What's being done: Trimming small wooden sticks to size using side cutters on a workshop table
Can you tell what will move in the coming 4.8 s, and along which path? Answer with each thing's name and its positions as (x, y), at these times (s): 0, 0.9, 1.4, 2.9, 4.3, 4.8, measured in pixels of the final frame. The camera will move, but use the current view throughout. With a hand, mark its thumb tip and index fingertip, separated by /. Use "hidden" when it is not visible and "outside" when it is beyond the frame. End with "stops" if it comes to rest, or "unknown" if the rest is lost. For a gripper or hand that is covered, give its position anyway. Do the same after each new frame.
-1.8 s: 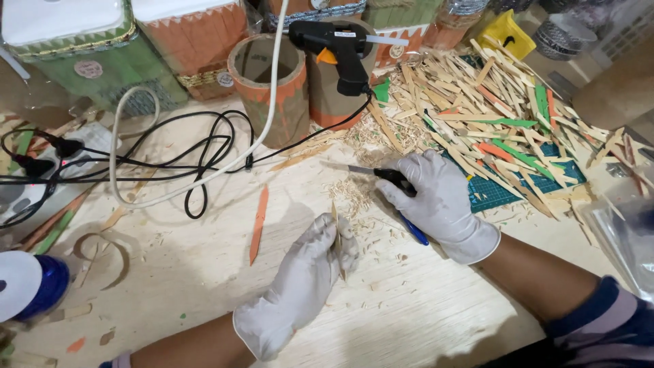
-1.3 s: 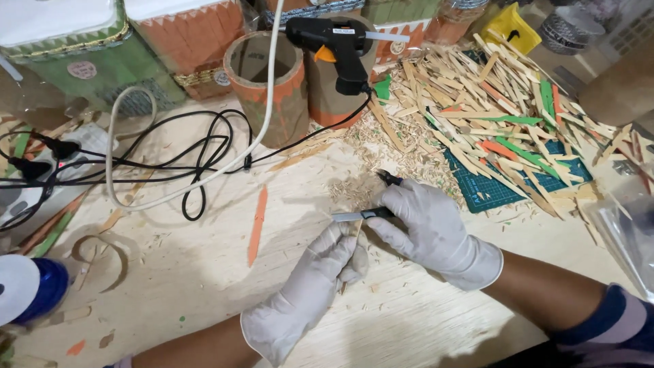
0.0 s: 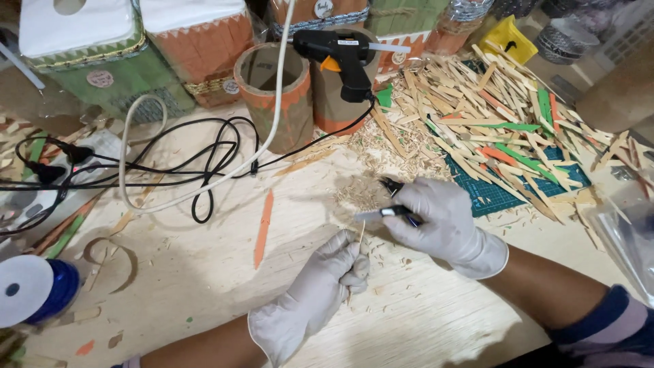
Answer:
black-handled craft knife: (388, 212) (391, 199) (374, 218) (374, 227) (389, 191) (387, 184)
left hand: (358, 244)/(356, 250) (362, 243)/(359, 252) (358, 241)/(358, 250) (357, 240)/(370, 243) (357, 235)/(360, 243) (356, 236)/(355, 235)
right hand: (382, 214)/(399, 209) (383, 200)/(397, 199) (371, 226)/(385, 211) (369, 231)/(371, 221) (383, 199)/(397, 193) (380, 189)/(391, 182)

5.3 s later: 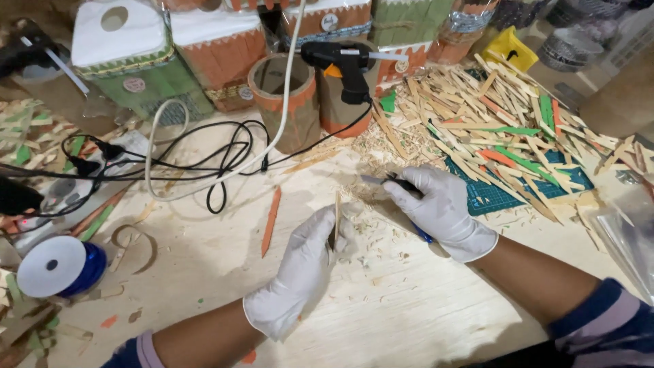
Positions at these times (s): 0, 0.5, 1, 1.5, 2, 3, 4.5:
black-handled craft knife: (394, 183) (390, 213) (450, 166) (425, 183) (425, 184) (492, 120) (385, 257)
green pointed wooden stick: (336, 223) (359, 244) (374, 209) (389, 206) (412, 206) (313, 247) (276, 239)
left hand: (332, 211)/(357, 208) (360, 223)/(361, 218) (327, 201)/(345, 201) (342, 230)/(342, 222) (335, 227)/(336, 220) (270, 254)/(268, 256) (358, 226)/(355, 221)
right hand: (387, 186)/(405, 192) (363, 225)/(374, 203) (403, 175)/(409, 172) (404, 183)/(417, 193) (400, 179)/(428, 196) (488, 123)/(489, 115) (367, 235)/(373, 239)

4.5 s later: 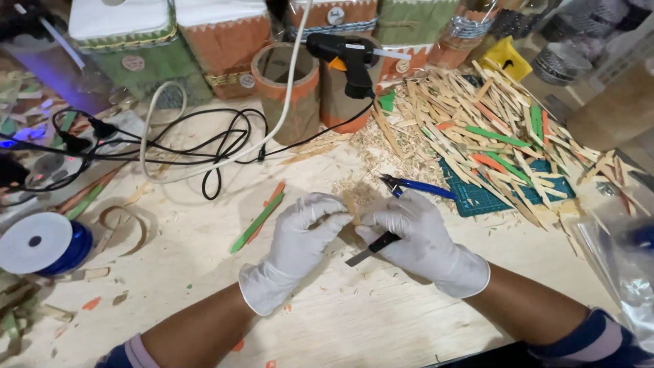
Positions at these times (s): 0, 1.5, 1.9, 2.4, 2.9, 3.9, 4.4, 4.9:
black-handled craft knife: (374, 247) (436, 162) (516, 110) (553, 104) (525, 123) (493, 127) (540, 107) (540, 128)
plain pointed wooden stick: (353, 212) (288, 206) stops
left hand: (350, 215)/(347, 210) (274, 188)/(256, 198) (345, 238)/(355, 200) (316, 217)/(328, 188) (308, 211)/(323, 187) (309, 208)/(324, 190) (312, 210)/(326, 192) (327, 211)/(337, 210)
right hand: (358, 226)/(364, 229) (432, 144)/(438, 153) (503, 113)/(513, 115) (545, 109)/(559, 101) (505, 136)/(505, 132) (481, 134)/(493, 132) (510, 114)/(525, 119) (513, 112)/(520, 109)

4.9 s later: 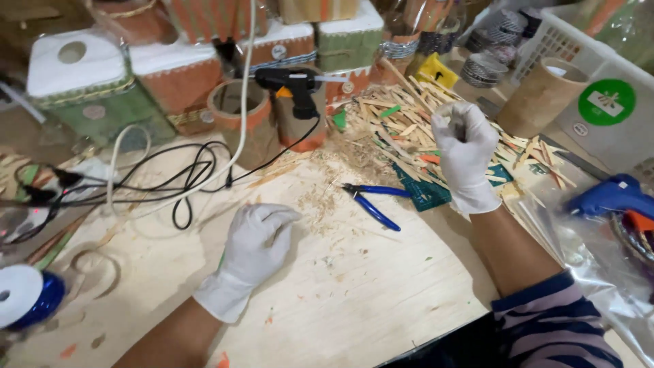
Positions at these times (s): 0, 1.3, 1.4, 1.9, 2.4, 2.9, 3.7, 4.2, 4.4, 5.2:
black-handled craft knife: (459, 125) (341, 221) (338, 225) (335, 226) (331, 230) (368, 178) (332, 230) (366, 172) (353, 201) (333, 234)
plain wooden stick: (406, 85) (329, 243) (328, 248) (318, 255) (319, 254) (314, 237) (319, 255) (331, 258) (315, 241) (318, 259)
left hand: (292, 223)/(299, 220) (323, 231)/(336, 248) (325, 237)/(339, 252) (322, 239)/(325, 261) (322, 236)/(311, 268) (313, 236)/(316, 265) (321, 240)/(323, 266) (331, 261)/(326, 291) (315, 243)/(319, 269) (321, 244)/(319, 272)
right hand: (436, 114)/(440, 111) (338, 228)/(344, 225) (335, 229)/(344, 228) (331, 237)/(340, 227) (328, 237)/(331, 226) (362, 176)/(376, 186) (326, 236)/(349, 232) (358, 173)/(373, 188) (343, 206)/(360, 217) (327, 240)/(344, 235)

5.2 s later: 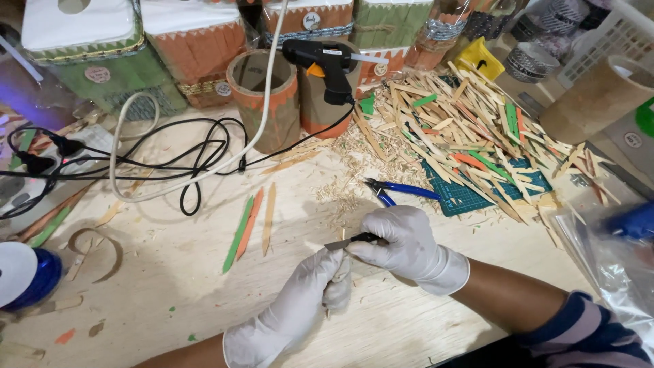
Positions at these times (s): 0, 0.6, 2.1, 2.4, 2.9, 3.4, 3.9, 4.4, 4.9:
black-handled craft knife: (356, 239) (391, 175) (376, 204) (363, 225) (352, 240) (352, 242) (353, 248) (371, 187) (365, 198)
plain wooden stick: (336, 264) (341, 252) (335, 239) (330, 256) (338, 267) (339, 268) (337, 276) (335, 261) (318, 249)
left hand: (341, 249)/(336, 279) (340, 254)/(339, 284) (332, 241)/(357, 247) (328, 236)/(346, 241) (340, 251)/(350, 261) (345, 253)/(347, 269) (345, 261)/(342, 282) (340, 256)/(337, 280) (322, 229)/(332, 238)
right hand: (349, 247)/(367, 241) (385, 175)/(397, 192) (372, 207)/(397, 218) (358, 231)/(345, 220) (350, 250)/(370, 242) (350, 251)/(373, 243) (349, 255)/(370, 240) (361, 190)/(381, 194) (357, 201)/(376, 197)

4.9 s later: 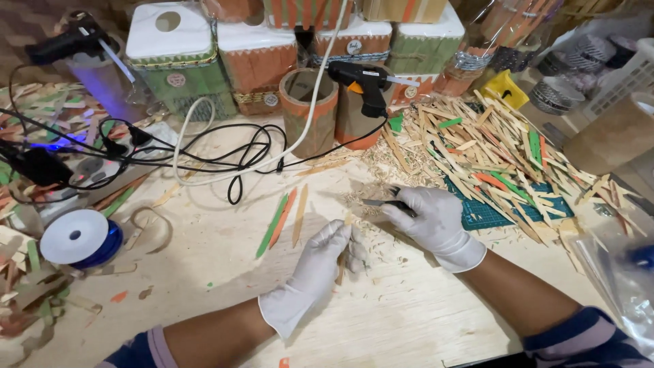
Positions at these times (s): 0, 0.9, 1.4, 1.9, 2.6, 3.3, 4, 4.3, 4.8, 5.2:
black-handled craft knife: (390, 203) hidden hidden (401, 199) (403, 197) (390, 203) (397, 196) (395, 198) (389, 204) (397, 200)
plain wooden stick: (343, 247) (358, 217) (360, 214) (359, 216) (359, 216) (354, 221) (357, 222) (365, 224) (358, 228) (351, 229)
left hand: (348, 229)/(357, 239) (359, 217)/(366, 234) (362, 216)/(372, 233) (360, 218)/(367, 234) (362, 219)/(368, 233) (359, 227)/(364, 243) (359, 229)/(365, 241) (366, 232)/(372, 240) (365, 236)/(370, 240) (353, 230)/(363, 235)

